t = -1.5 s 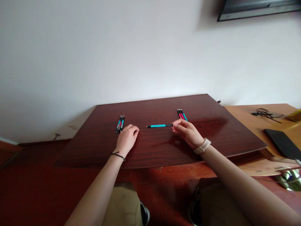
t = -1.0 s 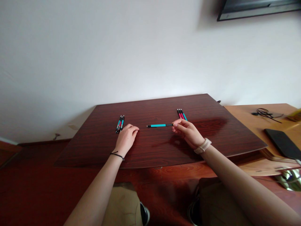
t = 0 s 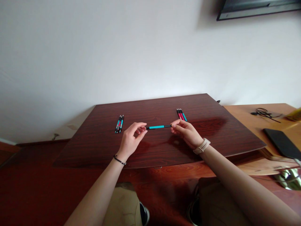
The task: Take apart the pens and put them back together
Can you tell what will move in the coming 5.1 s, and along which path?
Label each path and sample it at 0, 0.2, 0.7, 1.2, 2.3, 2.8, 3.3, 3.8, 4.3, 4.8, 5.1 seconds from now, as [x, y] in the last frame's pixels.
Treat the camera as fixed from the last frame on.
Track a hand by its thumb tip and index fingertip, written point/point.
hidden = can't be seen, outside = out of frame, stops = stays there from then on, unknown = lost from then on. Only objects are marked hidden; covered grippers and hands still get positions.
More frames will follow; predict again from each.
teal pen barrel: [156, 127] [156, 128] [155, 129] [154, 130] [154, 129] [149, 123] [151, 127] [150, 129] [147, 128] [146, 128] [143, 128]
black pen grip section: [168, 126] [168, 126] [167, 128] [167, 128] [167, 127] [172, 123] [175, 122] [178, 122] [179, 120] [184, 119] hidden
left hand: [146, 131]/[147, 128] [146, 131]/[147, 130] [146, 128]/[144, 135] [150, 132]/[149, 130] [146, 127]/[145, 135] [141, 125]/[141, 127] [146, 129]/[146, 127] [146, 131]/[147, 129] [146, 133]/[149, 132] [147, 141]/[149, 134] [145, 139]/[147, 135]
right hand: [173, 126]/[173, 127] [173, 126]/[173, 127] [171, 127]/[171, 128] [172, 127]/[172, 128] [172, 126]/[173, 127] [177, 122]/[178, 123] [178, 120]/[179, 120] [179, 119]/[179, 119] [182, 116]/[181, 118] [183, 114]/[182, 117] [175, 114]/[177, 118]

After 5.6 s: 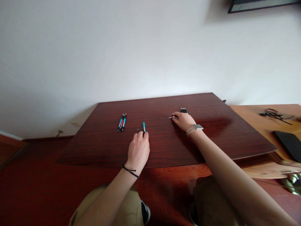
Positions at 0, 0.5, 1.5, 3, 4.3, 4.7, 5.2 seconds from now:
black pen grip section: hidden hidden [164, 128] [174, 115] [172, 124] [173, 124] [176, 123]
small white pen cam: [173, 117] [173, 117] [173, 117] [169, 118] [156, 130] stops
metal pen tip cone: hidden hidden [161, 125] [172, 113] [168, 119] [170, 120] hidden
left hand: [146, 140]/[148, 137] [149, 138]/[150, 136] [156, 133]/[157, 133] [155, 130]/[158, 132] [151, 128]/[152, 129] [149, 129]/[151, 130] [160, 132]/[160, 135]
right hand: [173, 118]/[172, 117] [174, 118]/[175, 119] [156, 131]/[158, 133] [171, 118]/[173, 119] [163, 125]/[162, 125] [166, 125]/[163, 125] [170, 117]/[169, 122]

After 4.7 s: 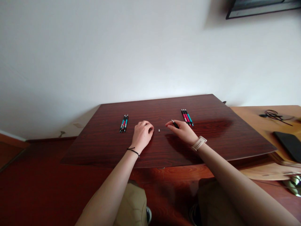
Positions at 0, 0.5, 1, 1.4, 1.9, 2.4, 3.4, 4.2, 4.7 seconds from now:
black pen grip section: [175, 124] [178, 123] [181, 122] [186, 121] [192, 120] [183, 125] [192, 121] [181, 127] [166, 143]
white ink refill: hidden hidden [175, 133] [173, 130] [165, 128] [170, 127] stops
metal pen tip cone: [172, 121] hidden hidden hidden hidden hidden hidden [178, 123] hidden
left hand: [152, 130]/[153, 130] [164, 133]/[164, 135] [173, 139]/[170, 145] [169, 140]/[166, 146] [166, 134]/[163, 138] [174, 133]/[170, 136] [174, 128]/[173, 130] [171, 124]/[171, 128] [165, 140]/[163, 148]
right hand: [169, 126]/[166, 126] [173, 118]/[171, 123] [181, 111]/[179, 118] [197, 112]/[199, 113] [191, 115]/[190, 115] [184, 119]/[179, 121] [193, 116]/[188, 117] [179, 125]/[179, 130] [167, 142]/[165, 150]

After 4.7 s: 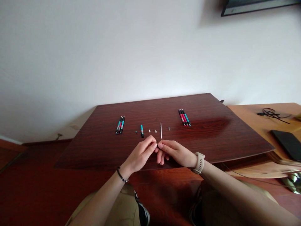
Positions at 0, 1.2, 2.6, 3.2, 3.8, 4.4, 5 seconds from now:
black pen grip section: [158, 146] [159, 146] [161, 142] [175, 133] [179, 127] [183, 122] [181, 127]
metal pen tip cone: hidden hidden hidden [169, 132] [174, 128] stops
left hand: [157, 143]/[155, 151] [157, 137]/[154, 148] [157, 145]/[160, 144] [161, 144]/[162, 138] [161, 146]/[164, 142] [160, 146]/[163, 143] [162, 147]/[165, 146]
right hand: [158, 145]/[157, 153] [157, 148]/[157, 146] [159, 144]/[162, 143] [169, 133]/[169, 134] [175, 128]/[175, 126] [181, 124]/[178, 120] [179, 127]/[181, 127]

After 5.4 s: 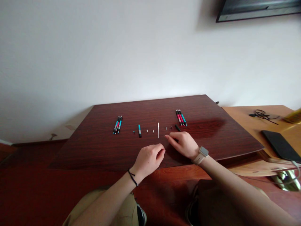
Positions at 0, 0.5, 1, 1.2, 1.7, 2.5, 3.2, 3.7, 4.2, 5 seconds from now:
black pen grip section: [177, 128] [177, 128] [177, 128] [177, 128] [178, 128] [178, 128] [160, 137] hidden hidden [158, 139]
metal pen tip cone: [171, 128] [171, 128] [171, 128] [171, 128] [171, 128] [171, 128] [171, 128] [171, 128] [172, 128] [162, 138]
left hand: [162, 150]/[162, 154] [162, 151]/[161, 153] [162, 150]/[162, 154] [162, 150]/[161, 153] [159, 145]/[162, 145] [159, 144]/[161, 147] [161, 137]/[162, 136] [153, 135]/[158, 137] unknown
right hand: [167, 136]/[175, 145] [161, 142]/[167, 151] [161, 143]/[167, 151] [161, 142]/[167, 151] [177, 125]/[175, 127] [178, 128]/[181, 130] [161, 142]/[162, 142] [174, 129]/[173, 123] [172, 129]/[172, 129] [163, 137]/[165, 141]

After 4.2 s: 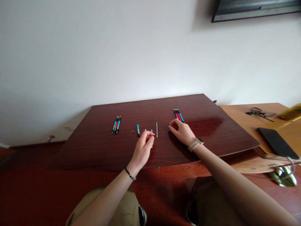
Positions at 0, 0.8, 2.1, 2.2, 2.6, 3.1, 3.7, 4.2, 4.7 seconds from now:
black pen grip section: hidden [155, 138] [159, 137] [159, 137] [159, 136] [166, 127] [174, 124] stops
metal pen tip cone: [169, 127] [160, 137] hidden hidden hidden [170, 124] hidden hidden hidden
right hand: [169, 128]/[170, 128] [161, 136]/[163, 140] [161, 136]/[168, 144] [161, 136]/[168, 144] [161, 137]/[162, 140] [167, 126]/[167, 126] [173, 127]/[173, 121] [173, 128]/[173, 117] [171, 127]/[174, 115]

